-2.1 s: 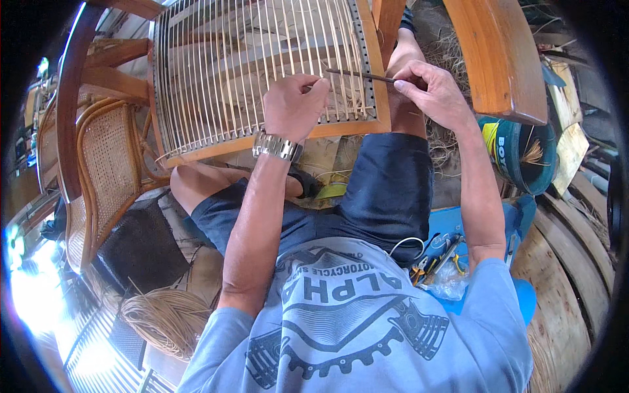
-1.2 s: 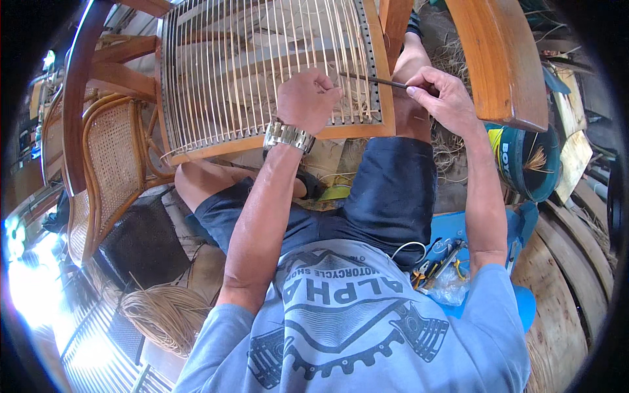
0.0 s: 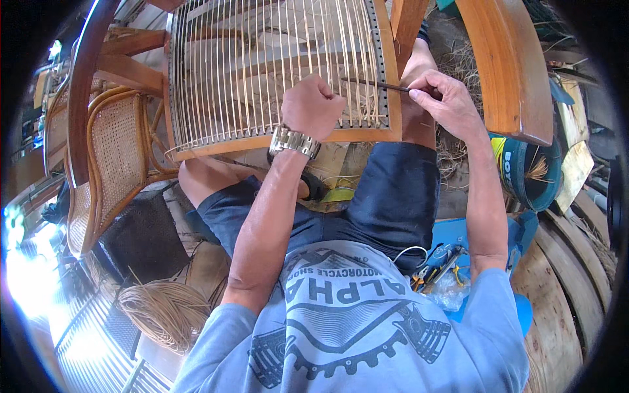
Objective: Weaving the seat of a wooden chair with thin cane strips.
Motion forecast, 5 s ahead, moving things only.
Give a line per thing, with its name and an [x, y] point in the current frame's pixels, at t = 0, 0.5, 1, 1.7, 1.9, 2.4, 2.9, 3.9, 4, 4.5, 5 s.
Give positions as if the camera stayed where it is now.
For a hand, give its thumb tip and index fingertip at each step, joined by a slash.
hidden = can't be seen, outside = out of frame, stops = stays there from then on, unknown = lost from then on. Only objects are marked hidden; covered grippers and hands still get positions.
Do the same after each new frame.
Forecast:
left hand: [338, 98]/[327, 97] [336, 96]/[326, 97] [336, 97]/[328, 96] [332, 96]/[325, 101] [332, 99]/[324, 101] [333, 89]/[328, 90] [330, 92]/[327, 99] [327, 91]/[311, 95] [329, 92]/[309, 96] [332, 96]/[318, 96] [322, 95]/[318, 97]

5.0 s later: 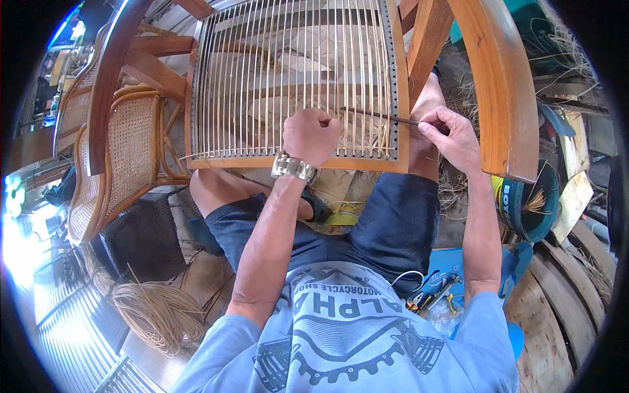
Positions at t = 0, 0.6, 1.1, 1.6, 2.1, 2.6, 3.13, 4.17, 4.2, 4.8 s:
left hand: [337, 124]/[333, 124] [340, 120]/[337, 119] [333, 118]/[333, 121] [331, 122]/[325, 121] [326, 124]/[324, 124] [327, 124]/[326, 118] [329, 119]/[328, 120] [322, 117]/[318, 120] [322, 116]/[318, 120] [327, 118]/[326, 118]

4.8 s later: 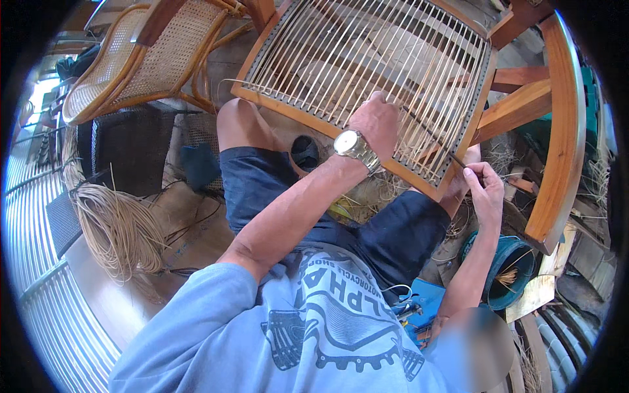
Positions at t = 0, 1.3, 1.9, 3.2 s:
left hand: [393, 120]/[390, 119] [380, 117]/[376, 116] [384, 116]/[381, 117] [371, 113]/[369, 112]

